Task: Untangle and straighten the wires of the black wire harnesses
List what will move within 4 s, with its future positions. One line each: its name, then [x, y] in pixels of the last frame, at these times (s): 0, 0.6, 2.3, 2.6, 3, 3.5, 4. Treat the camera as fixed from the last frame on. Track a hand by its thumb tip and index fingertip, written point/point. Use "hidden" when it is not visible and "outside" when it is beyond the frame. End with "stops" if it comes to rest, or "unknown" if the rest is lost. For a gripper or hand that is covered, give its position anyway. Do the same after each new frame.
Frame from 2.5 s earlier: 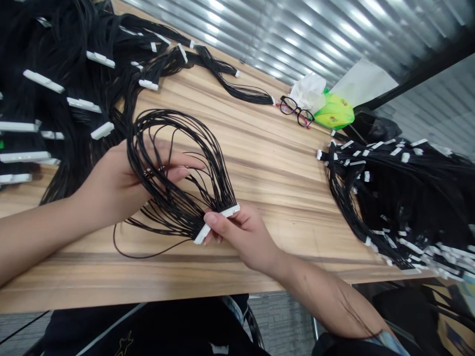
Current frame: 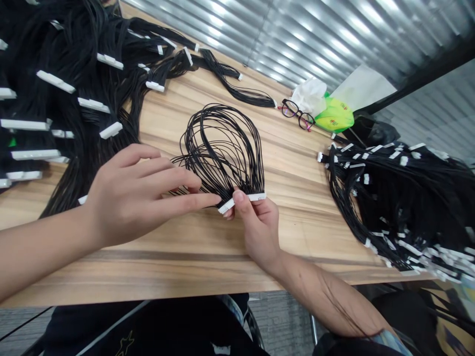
black wire harness with white connectors: [223, 161] [219, 166] [199, 173] [188, 181] [180, 195] [171, 199] [170, 197]
left hand: [186, 184]/[215, 194] [205, 195]/[206, 200] [190, 162]/[196, 162] unknown
right hand: [233, 190]/[227, 210] [224, 192]/[219, 210] [216, 204]/[212, 229] [210, 210]/[209, 239] [200, 222]/[204, 253] [195, 223]/[199, 256] [199, 219]/[202, 253]

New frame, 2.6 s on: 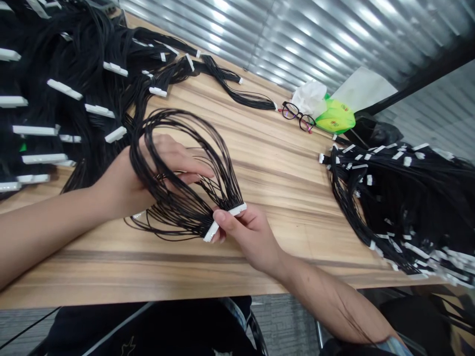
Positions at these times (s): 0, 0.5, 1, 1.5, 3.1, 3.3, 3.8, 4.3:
black wire harness with white connectors: [189, 183] [182, 196] [173, 200] [172, 199] [226, 154] [231, 151] [214, 169] [176, 194]
right hand: [211, 211]/[210, 240] [201, 223]/[206, 254] [197, 224]/[201, 257] [200, 220]/[204, 254] [240, 183]/[235, 204] [245, 180]/[238, 201] [229, 199]/[223, 227] [208, 228]/[212, 254]

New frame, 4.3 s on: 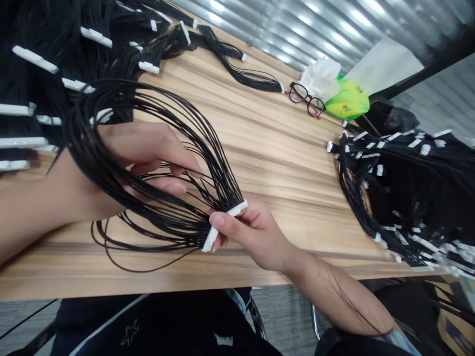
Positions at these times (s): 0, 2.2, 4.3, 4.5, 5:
black wire harness with white connectors: [167, 183] [223, 147] [232, 144] [231, 142] [218, 153]
right hand: [204, 221]/[209, 248] [239, 178]/[228, 199] [248, 168]/[237, 188] [245, 170]/[234, 187] [231, 184]/[220, 201]

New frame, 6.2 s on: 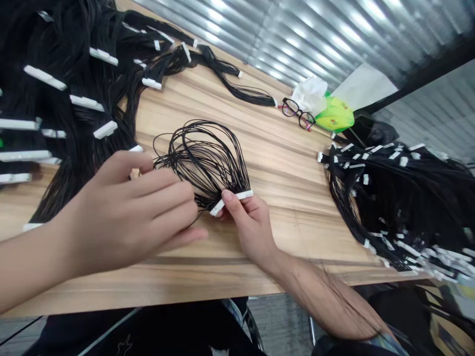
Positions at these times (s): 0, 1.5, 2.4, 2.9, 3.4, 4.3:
black wire harness with white connectors: [208, 166] [195, 176] [204, 178] [202, 175] [199, 188] [181, 222]
left hand: [202, 223]/[175, 220] [198, 206]/[201, 204] [189, 205]/[205, 208] [196, 276]/[159, 263] [187, 192]/[189, 184] [198, 199]/[198, 199]
right hand: [222, 187]/[216, 212] [202, 218]/[206, 243] [212, 200]/[210, 226] [228, 187]/[223, 213] [212, 210]/[209, 233] [198, 247]/[208, 267]

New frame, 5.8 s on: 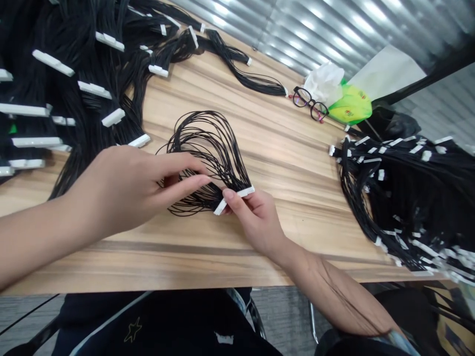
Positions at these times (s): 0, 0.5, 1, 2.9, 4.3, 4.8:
black wire harness with white connectors: [208, 163] [193, 192] [186, 206] [217, 169] [210, 167] [206, 167]
left hand: [208, 177]/[200, 173] [200, 168]/[197, 169] [197, 182]/[207, 187] unknown
right hand: [221, 190]/[220, 213] [209, 208]/[215, 233] [205, 225]/[218, 244] [228, 189]/[221, 212] [219, 199]/[216, 221] [223, 193]/[219, 214]

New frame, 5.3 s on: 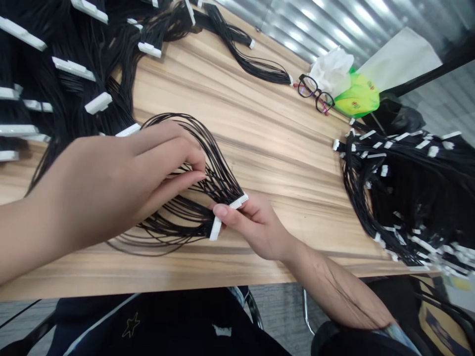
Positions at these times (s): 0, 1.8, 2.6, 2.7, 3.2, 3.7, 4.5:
black wire harness with white connectors: [193, 190] [209, 178] [206, 168] [210, 172] [203, 176] [192, 195] [194, 189]
left hand: [200, 170]/[196, 169] [189, 218]/[209, 208] [202, 209]/[194, 211] [188, 230]/[193, 208] [194, 184]/[196, 166] [199, 176]/[200, 172] [195, 176]/[194, 177]
right hand: [211, 209]/[214, 240] [221, 203]/[219, 230] [212, 204]/[217, 228] [220, 193]/[221, 220] [221, 192]/[221, 213] [209, 209]/[218, 235] [208, 210]/[216, 237]

